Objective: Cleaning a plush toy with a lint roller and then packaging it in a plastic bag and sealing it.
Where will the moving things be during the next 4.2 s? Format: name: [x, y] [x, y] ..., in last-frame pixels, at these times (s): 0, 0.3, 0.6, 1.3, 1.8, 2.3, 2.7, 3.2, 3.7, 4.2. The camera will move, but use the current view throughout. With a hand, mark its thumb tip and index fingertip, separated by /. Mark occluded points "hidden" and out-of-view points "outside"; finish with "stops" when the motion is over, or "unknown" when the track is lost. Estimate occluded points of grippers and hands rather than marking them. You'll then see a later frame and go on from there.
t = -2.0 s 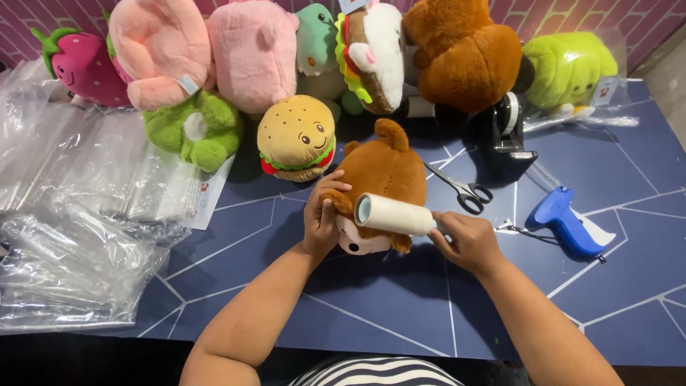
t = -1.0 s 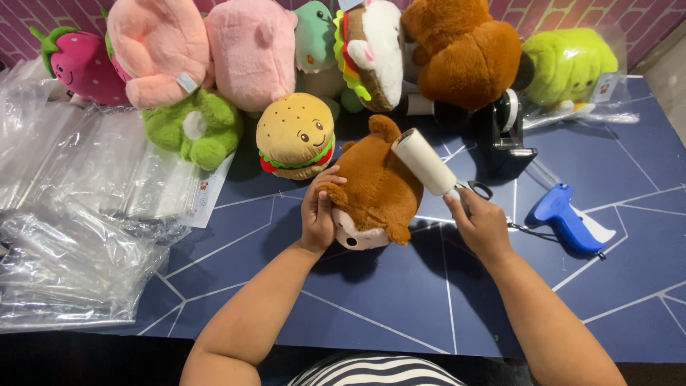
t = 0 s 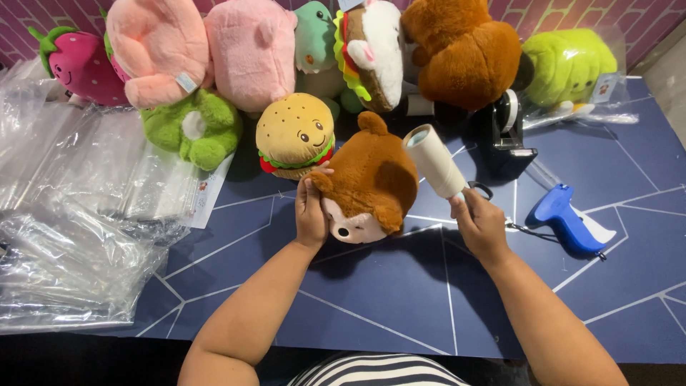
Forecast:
white lint roller: [437, 165] [424, 180] [452, 157] [456, 155] [390, 211] [419, 178] [383, 222] [391, 217] [427, 180] [414, 202]
left hand: [309, 179]/[332, 180] [307, 177]/[329, 170] [309, 174]/[327, 166] [347, 176]/[330, 155] [327, 160]/[317, 157] [327, 161]/[320, 159] [325, 160]/[322, 159] [320, 162]/[326, 167] [323, 161]/[328, 162] [325, 153]/[328, 157]
right hand: [457, 195]/[452, 201] [443, 209]/[447, 210] [460, 192]/[445, 195] [454, 188]/[437, 197] [415, 225]/[421, 214] [437, 206]/[438, 196] [411, 230]/[414, 215] [418, 228]/[418, 216] [447, 207]/[450, 209] [440, 223]/[447, 218]

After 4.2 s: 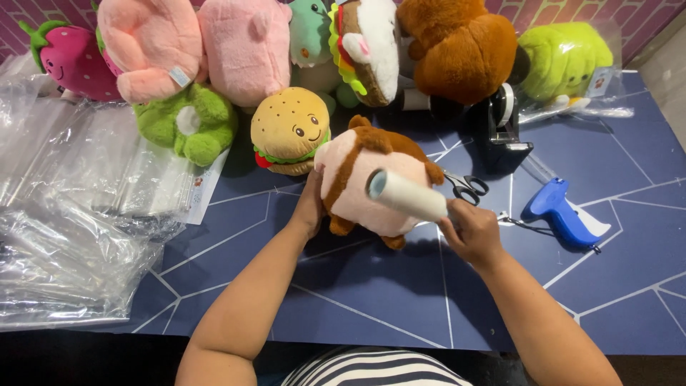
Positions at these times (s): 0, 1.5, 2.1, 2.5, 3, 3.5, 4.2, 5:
white lint roller: [412, 197] [413, 192] [443, 196] [414, 214] [425, 182] [445, 155] [442, 192] [409, 196]
left hand: [321, 148]/[324, 152] [326, 176]/[326, 158] [356, 218]/[328, 167] [378, 238]/[363, 185] [381, 231]/[341, 162] [378, 232]/[361, 181] [353, 200]/[352, 194] [315, 171]/[328, 167]
right hand: [438, 217]/[445, 213] [438, 214]/[445, 207] [460, 214]/[456, 210] [436, 223]/[442, 211] [449, 201]/[455, 196] [465, 181]/[459, 190] [462, 206]/[463, 193] [435, 212]/[436, 203]

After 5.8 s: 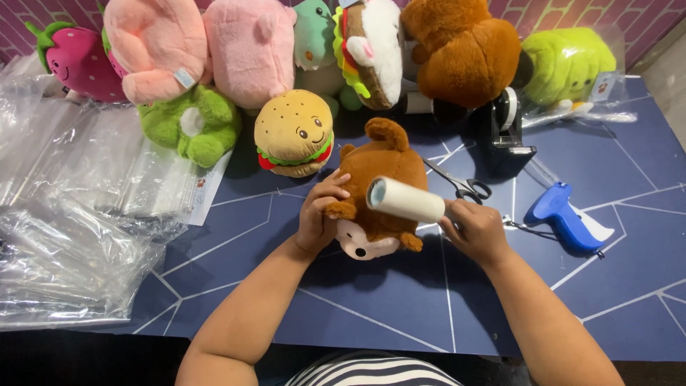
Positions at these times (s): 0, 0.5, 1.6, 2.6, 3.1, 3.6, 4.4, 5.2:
white lint roller: [411, 202] [405, 218] [437, 160] [410, 191] [417, 201] [442, 157] [413, 204] [434, 172]
left hand: [335, 213]/[343, 202] [336, 216]/[342, 205] [331, 211]/[339, 201] [329, 208]/[339, 200] [325, 205]/[338, 199] [314, 195]/[332, 193] [350, 226]/[350, 212] [372, 247]/[373, 228]
right hand: [435, 215]/[444, 214] [430, 226]/[434, 213] [459, 191]/[458, 188] [435, 213]/[440, 215] [439, 215]/[441, 218] [461, 188]/[452, 199] [440, 217]/[447, 209] [456, 197]/[462, 186]

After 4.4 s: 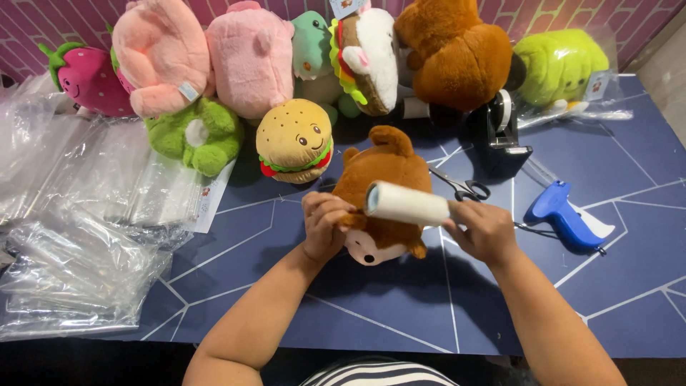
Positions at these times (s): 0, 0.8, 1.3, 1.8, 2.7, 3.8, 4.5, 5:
white lint roller: [413, 205] [432, 174] [428, 180] [427, 180] [430, 180] [421, 205] [422, 204] [429, 189]
left hand: [351, 228]/[350, 214] [372, 247]/[373, 229] [368, 242]/[371, 224] [366, 239]/[369, 221] [379, 237]/[379, 223] [374, 239]/[382, 226] stops
right hand: [439, 217]/[446, 209] [454, 197]/[461, 187] [452, 201]/[458, 191] [450, 200]/[456, 190] [453, 199]/[459, 191] [447, 213]/[453, 202] [446, 212]/[451, 202] [452, 206]/[458, 195]

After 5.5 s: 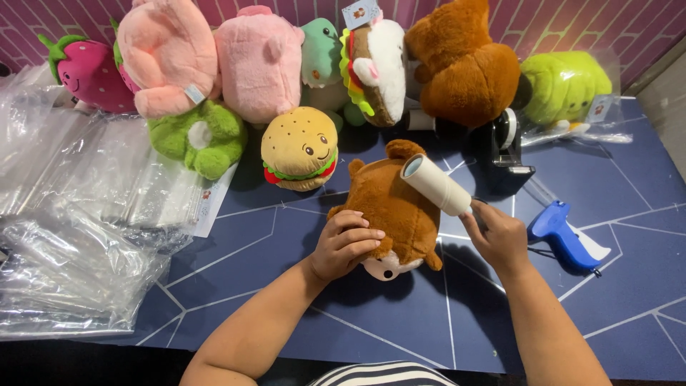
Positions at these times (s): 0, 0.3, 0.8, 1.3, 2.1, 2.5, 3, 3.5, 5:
brown monkey plush toy: [390, 211] [390, 211] [391, 209] [391, 208] [388, 206] [382, 204] [378, 204] [372, 204] [367, 213]
white lint roller: [441, 188] [437, 197] [444, 182] [438, 183] [418, 220] [430, 177] [431, 178] [422, 187] [405, 250]
left hand: [375, 254]/[382, 241] [372, 254]/[381, 241] [372, 253]/[382, 241] [373, 251]/[380, 239] [368, 244]/[367, 233] [349, 221]/[351, 216] [327, 209]/[342, 217] [315, 198]/[328, 210] [320, 186]/[314, 214]
right hand: [462, 214]/[468, 204] [460, 219]/[467, 209] [465, 210]/[472, 203] [458, 212]/[465, 205] [447, 230]/[448, 218] [455, 213]/[463, 206] [455, 214]/[463, 206] [451, 219]/[454, 213] [426, 252]/[432, 246]

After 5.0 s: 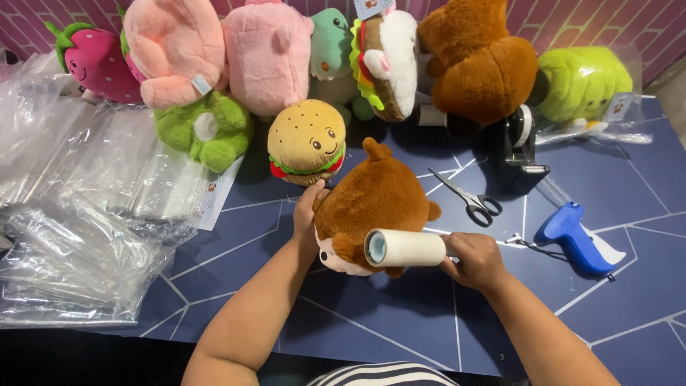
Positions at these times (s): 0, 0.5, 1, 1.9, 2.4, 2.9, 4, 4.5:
brown monkey plush toy: [373, 210] [366, 203] [371, 210] [384, 204] [380, 189] [392, 192] stops
white lint roller: [411, 249] [406, 243] [452, 187] [437, 181] [415, 209] [417, 210] [412, 220] [409, 230]
left hand: [326, 181]/[319, 210] [327, 170]/[335, 174] [324, 182]/[317, 210] [361, 253]/[356, 173] [340, 191]/[325, 157] [378, 228]/[354, 177] [381, 240]/[368, 189] [378, 245]/[371, 198]
right hand: [432, 252]/[438, 246] [429, 248]/[441, 250] [468, 216]/[463, 223] [452, 217]/[451, 212] [440, 233]/[437, 219] [443, 232]/[439, 222] [439, 240]/[437, 233] [436, 246]/[439, 242]

